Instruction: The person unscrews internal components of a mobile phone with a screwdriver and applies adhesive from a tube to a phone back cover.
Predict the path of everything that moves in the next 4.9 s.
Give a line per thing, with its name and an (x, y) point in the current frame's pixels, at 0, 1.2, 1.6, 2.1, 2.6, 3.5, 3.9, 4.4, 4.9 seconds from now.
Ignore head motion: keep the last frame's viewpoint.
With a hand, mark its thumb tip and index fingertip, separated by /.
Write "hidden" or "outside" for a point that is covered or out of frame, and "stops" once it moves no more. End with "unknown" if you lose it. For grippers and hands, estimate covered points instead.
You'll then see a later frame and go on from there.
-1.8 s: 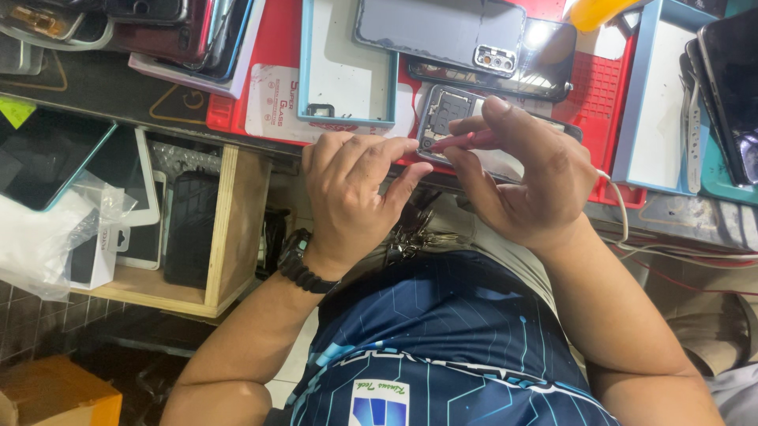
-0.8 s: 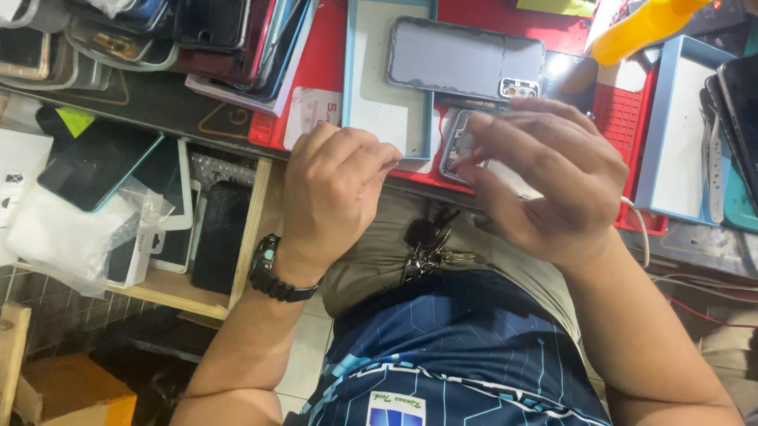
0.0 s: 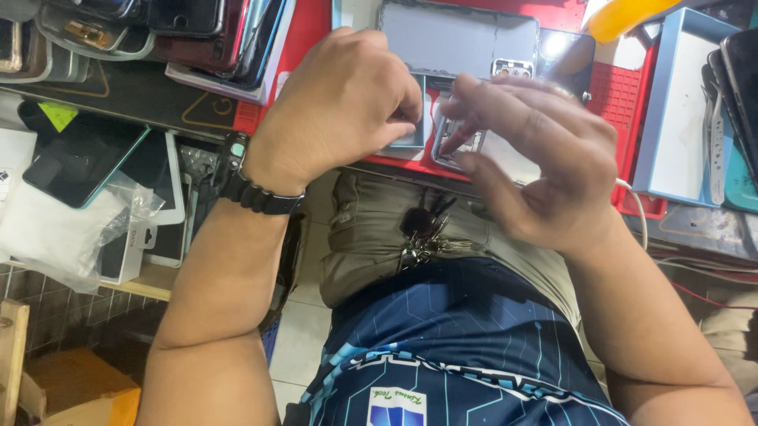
red precision screwdriver: (462, 133) (462, 135) (466, 145) (468, 134) (603, 159) (577, 288) (579, 290) (592, 291) (719, 157)
left hand: (408, 130)/(408, 118) (381, 126)/(351, 131) (373, 120)/(363, 124) (392, 136)/(381, 130) (440, 191)/(435, 181) (496, 264)/(489, 254) (507, 268)/(502, 260) (519, 270)/(518, 261) (609, 170)/(601, 156)
right hand: (466, 151)/(468, 89) (466, 140)/(463, 82) (441, 147)/(454, 104) (450, 144)/(467, 96) (560, 151)/(700, 129) (557, 290)/(636, 283) (550, 290)/(648, 294) (567, 288)/(645, 280) (673, 161)/outside

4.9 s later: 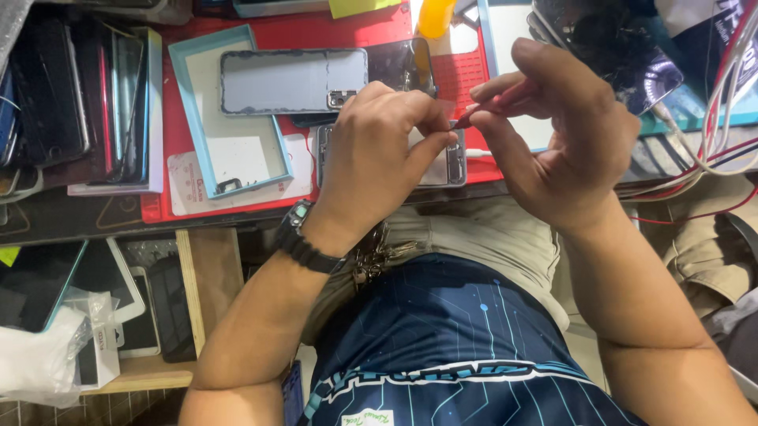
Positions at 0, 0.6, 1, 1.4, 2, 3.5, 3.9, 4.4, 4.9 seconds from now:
red precision screwdriver: (497, 101) (477, 88) (478, 87) (473, 83) (457, 77) (482, 63) (476, 67) (460, 76) (470, 68)
gray phone back cover: (294, 82) (294, 82) (294, 82) (294, 82) (294, 82) (294, 82) (294, 82) (324, 135) (227, 85)
left hand: (452, 138)/(438, 128) (433, 128)/(444, 112) (436, 131)/(445, 113) (432, 129)/(445, 107) (232, 189)/(225, 179) (204, 206)/(205, 192) (207, 203)/(214, 190) (301, 207)/(239, 122) (217, 147)/(150, 112)
right hand: (480, 114)/(532, 49) (464, 90)/(489, 45) (467, 93)/(489, 47) (470, 94)/(485, 39) (473, 87)/(474, 47) (491, 66)/(500, 10) (476, 86)/(490, 18) (460, 86)/(470, 31) (475, 77)/(478, 25)

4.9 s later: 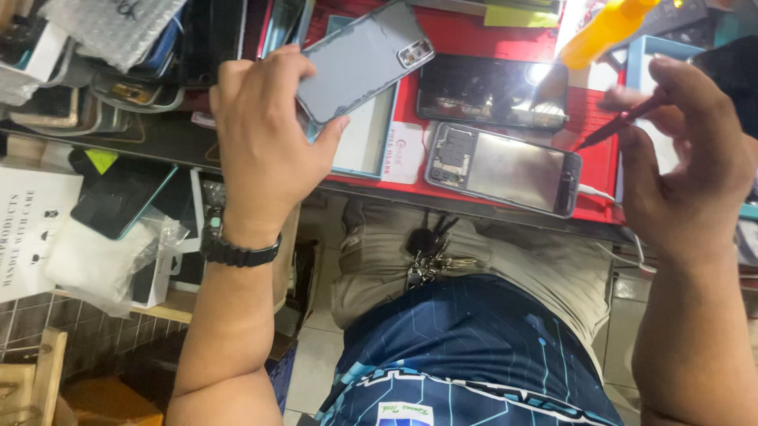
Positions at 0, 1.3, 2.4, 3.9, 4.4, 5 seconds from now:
red precision screwdriver: (628, 116) (645, 109) (634, 130) (584, 88) stops
opened phone with exposed internals: (502, 168) (502, 168) (502, 168) (507, 159) (507, 143) (508, 144)
left hand: (343, 121)/(308, 72) (374, 148)/(372, 137) (394, 159)/(389, 137) (463, 187)/(491, 136) (478, 148)/(485, 116) (462, 131)/(475, 98)
right hand: (627, 125)/(661, 78) (628, 131)/(677, 75) (623, 128)/(671, 85) (526, 220)/(516, 175) (557, 189)/(529, 156) (560, 160)/(555, 134)

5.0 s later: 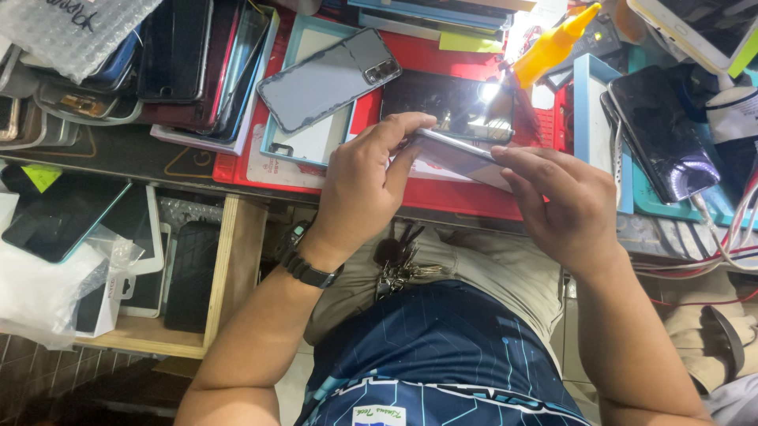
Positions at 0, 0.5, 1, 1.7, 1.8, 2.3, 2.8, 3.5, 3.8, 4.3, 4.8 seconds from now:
opened phone with exposed internals: (459, 157) (464, 159) (476, 159) (464, 158) (463, 158) (462, 158) (462, 159) (451, 158) (448, 158) (436, 151) (444, 163)
gray phone back cover: (329, 80) (329, 80) (329, 80) (329, 80) (329, 80) (329, 80) (329, 80) (329, 80) (329, 80) (329, 80) (319, 67)
left hand: (419, 145)/(429, 116) (412, 142)/(415, 112) (417, 157)/(424, 100) (410, 157)/(416, 97) (409, 156)/(417, 97) (409, 157)/(415, 98) (408, 158)/(413, 97) (393, 162)/(407, 99) (391, 163)/(406, 97) (384, 156)/(390, 98) (311, 115)/(307, 80)
right hand: (505, 170)/(499, 147) (520, 175)/(509, 147) (537, 194)/(515, 141) (511, 192)/(504, 145) (510, 191)/(502, 144) (510, 186)/(502, 145) (508, 191)/(502, 145) (488, 190)/(481, 140) (485, 191)/(478, 140) (489, 175)/(485, 121) (469, 204)/(452, 178)

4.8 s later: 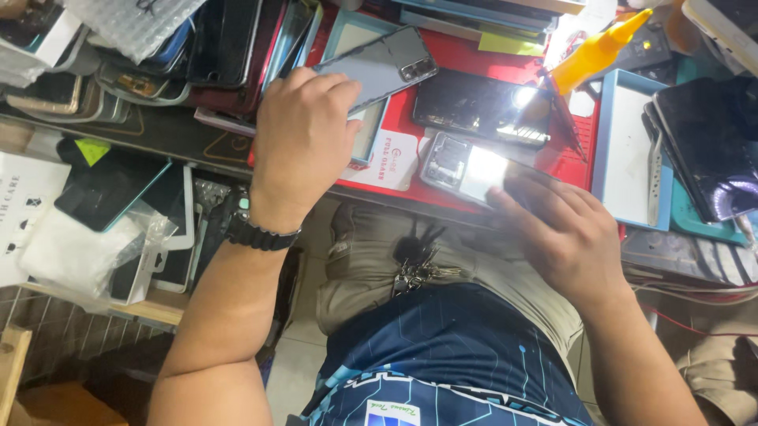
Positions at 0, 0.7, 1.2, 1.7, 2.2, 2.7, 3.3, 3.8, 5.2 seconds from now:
opened phone with exposed internals: (488, 176) (546, 185) (541, 189) stops
gray phone back cover: (367, 72) (442, 107) (432, 134) (442, 135) (440, 141) (440, 141) (451, 136) (466, 255) (472, 280)
white and dark adhesive tube: outside outside outside outside (656, 212) (666, 246) (596, 257) (573, 263) (553, 253)
small white tube cap: hidden hidden hidden hidden (623, 186) (579, 158) stops
left hand: (358, 119)/(357, 85) (401, 125)/(412, 119) (402, 154)/(409, 148) (410, 151)/(406, 142) (606, 182)/(611, 165) (560, 163)/(581, 141) (445, 145)/(457, 122) (445, 218)/(492, 192) (464, 248)/(499, 220)
right hand: (507, 219)/(492, 191) (545, 220)/(560, 190) outside outside (611, 222)/(648, 174) (651, 245)/(678, 219) (581, 268)/(618, 230) (562, 275)/(589, 236) (548, 266)/(565, 226)

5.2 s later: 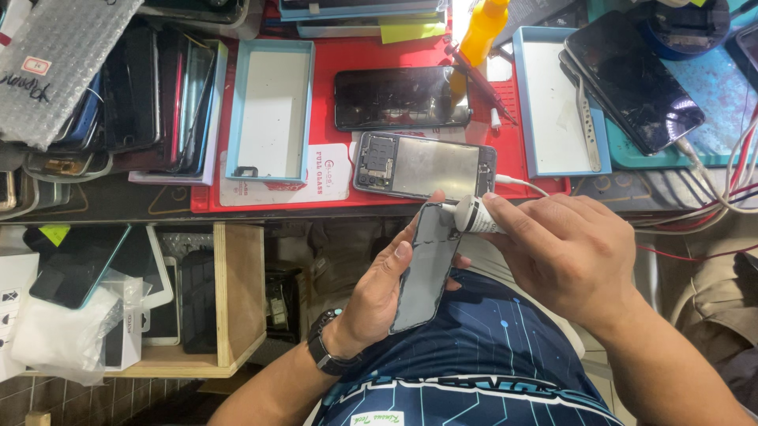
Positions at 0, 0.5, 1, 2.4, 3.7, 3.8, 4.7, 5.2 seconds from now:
gray phone back cover: (425, 267) (425, 266) (423, 264) (418, 260) (414, 255) stops
white and dark adhesive tube: (497, 220) (499, 219) (501, 218) (513, 214) (507, 223) (507, 224) (507, 227) (505, 232)
left hand: (404, 240)/(440, 202) (401, 240)/(438, 201) (396, 239)/(435, 202) (386, 232)/(426, 194) (381, 227)/(418, 184) (380, 227)/(417, 183) (374, 228)/(415, 182) (373, 227)/(413, 183)
right hand: (492, 235)/(488, 195) (497, 234)/(490, 197) (500, 231)/(493, 196) (505, 232)/(509, 192) (509, 232)/(502, 204) (509, 235)/(499, 205) (504, 242)/(498, 207) (505, 243)/(493, 212)

